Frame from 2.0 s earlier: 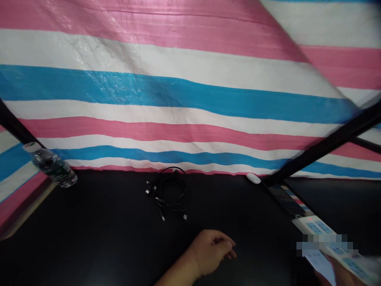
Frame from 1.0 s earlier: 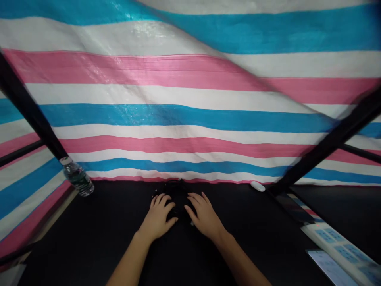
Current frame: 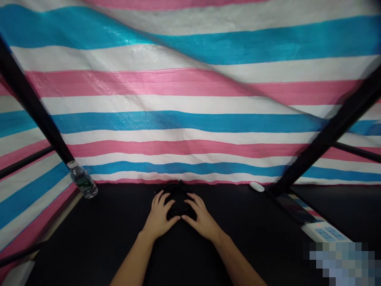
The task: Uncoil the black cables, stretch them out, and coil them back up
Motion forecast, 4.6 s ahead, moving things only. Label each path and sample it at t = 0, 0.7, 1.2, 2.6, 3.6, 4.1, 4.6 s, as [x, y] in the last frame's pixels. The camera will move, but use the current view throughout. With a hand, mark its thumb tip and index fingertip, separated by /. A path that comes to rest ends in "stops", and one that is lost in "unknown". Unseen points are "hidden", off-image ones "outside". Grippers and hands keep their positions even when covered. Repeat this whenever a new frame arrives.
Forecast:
black cable: [178, 200] [178, 200] [178, 200] [178, 200] [188, 198] [204, 189] [185, 223]
left hand: [177, 217]/[176, 202] [174, 216]/[173, 201] [177, 214]/[174, 197] [171, 208]/[169, 197] [173, 210]/[173, 200] [176, 210]/[173, 199] [171, 217]/[174, 219]
right hand: [184, 215]/[183, 202] [184, 218]/[183, 204] [184, 216]/[185, 197] [193, 205]/[193, 193] [201, 197]/[199, 195] [221, 190]/[214, 196] [197, 233]/[189, 237]

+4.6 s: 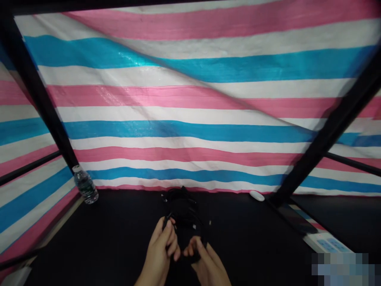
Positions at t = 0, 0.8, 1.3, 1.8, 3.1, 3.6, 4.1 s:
black cable: [185, 229] [183, 274] [188, 280] [192, 243] [165, 273] outside [203, 255]
left hand: [172, 221]/[174, 224] [182, 267]/[179, 270] outside/[182, 285] [170, 238]/[169, 250] [154, 232]/[148, 257] outside/[159, 266] outside/[175, 262]
right hand: [198, 240]/[189, 244] [192, 274]/[189, 235] [206, 250]/[204, 270] [238, 226]/[245, 246] [232, 240]/[222, 219] [208, 259]/[203, 256] [219, 232]/[221, 259]

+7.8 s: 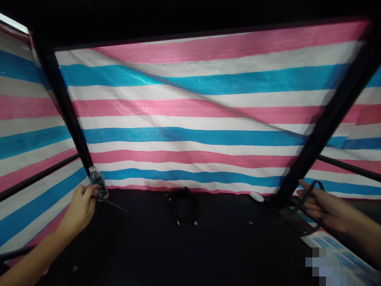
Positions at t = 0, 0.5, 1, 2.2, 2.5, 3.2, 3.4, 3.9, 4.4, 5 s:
black cable: [190, 237] [192, 229] [194, 229] [188, 190] [185, 187] [177, 178] [177, 181] [174, 204] [182, 212] [177, 215]
left hand: [99, 196]/[101, 190] [103, 194]/[101, 198] [98, 195]/[95, 203] [75, 206]/[71, 208] unknown
right hand: [293, 180]/[306, 193] [281, 182]/[287, 199] [274, 187]/[283, 200] [280, 188]/[292, 199] [277, 190]/[289, 198] [246, 198]/[250, 192] [222, 218]/[221, 195] [208, 213]/[204, 225] [183, 229]/[197, 250] [183, 226]/[182, 210]

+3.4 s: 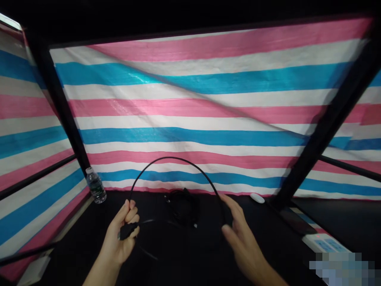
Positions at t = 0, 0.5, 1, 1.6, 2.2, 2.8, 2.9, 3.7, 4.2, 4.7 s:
black cable: [176, 183] [172, 207] [181, 216] [176, 219] [175, 223] [176, 228] [178, 237] [176, 220] [175, 230] [166, 221]
left hand: [130, 201]/[130, 207] [139, 204]/[140, 211] [172, 214]/[175, 225] [170, 219]/[159, 236] [174, 223]/[164, 231] [176, 230]/[170, 239] [180, 239]/[178, 249] [170, 217]/[163, 226] [161, 211]/[153, 228] [136, 205]/[135, 228]
right hand: [223, 221]/[221, 197] [208, 216]/[204, 229] [182, 233]/[196, 256] [182, 230]/[181, 213] [174, 226]/[180, 234] [181, 230]/[191, 246] [176, 240]/[186, 252] [190, 219]/[197, 234] [183, 223]/[180, 231] [195, 247]/[188, 247]

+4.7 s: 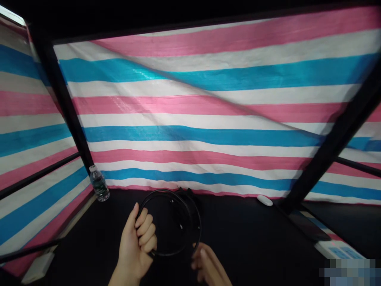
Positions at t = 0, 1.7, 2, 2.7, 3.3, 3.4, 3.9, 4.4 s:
black cable: [170, 222] [178, 242] [174, 241] [178, 242] [178, 246] [178, 242] [182, 248] [185, 244]
left hand: [139, 204]/[138, 228] [178, 240]/[174, 244] unknown
right hand: [200, 250]/[191, 249] [179, 235]/[180, 244] [182, 234]/[179, 233] [182, 226]/[182, 234] [181, 227]/[182, 235] [183, 224]/[185, 233] [182, 227]/[186, 238] [185, 226]/[186, 237]

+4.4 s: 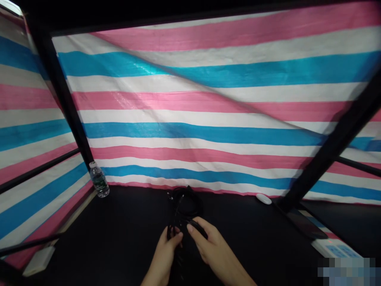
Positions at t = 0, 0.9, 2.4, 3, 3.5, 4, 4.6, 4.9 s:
black cable: [185, 240] [182, 242] [177, 239] [143, 207] [141, 212] [138, 210] stops
left hand: [185, 232]/[182, 232] [185, 243]/[180, 248] [170, 222]/[166, 225] [137, 200]/[133, 199] [127, 208]/[128, 207] [121, 209]/[122, 214] [138, 226]/[140, 221] [140, 221]/[144, 220]
right hand: [185, 222]/[186, 233] [189, 235]/[185, 237] [184, 221]/[186, 231] [151, 204]/[153, 196] [154, 208]/[153, 200] [148, 207]/[152, 197] stops

